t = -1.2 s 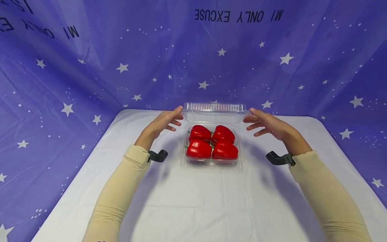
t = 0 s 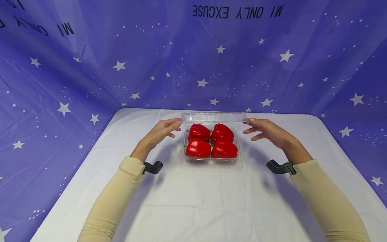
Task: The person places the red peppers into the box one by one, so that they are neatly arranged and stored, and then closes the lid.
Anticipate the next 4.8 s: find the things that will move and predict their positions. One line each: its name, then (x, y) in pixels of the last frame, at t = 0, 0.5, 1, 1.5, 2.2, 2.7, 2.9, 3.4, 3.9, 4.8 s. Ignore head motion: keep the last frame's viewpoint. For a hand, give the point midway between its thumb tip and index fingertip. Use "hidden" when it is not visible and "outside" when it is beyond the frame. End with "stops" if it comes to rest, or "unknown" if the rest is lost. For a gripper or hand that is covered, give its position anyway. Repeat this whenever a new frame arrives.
clear plastic clamshell box lid: (213, 119) (213, 122) (213, 123) (212, 126) (212, 128) (212, 131) (212, 132) stops
left hand: (180, 122) (180, 124) (180, 127) (180, 131) (180, 136) (180, 139) (181, 141) (182, 146) (182, 145) (182, 143)
right hand: (246, 121) (245, 123) (245, 126) (244, 133) (243, 138) (242, 144) (241, 145) stops

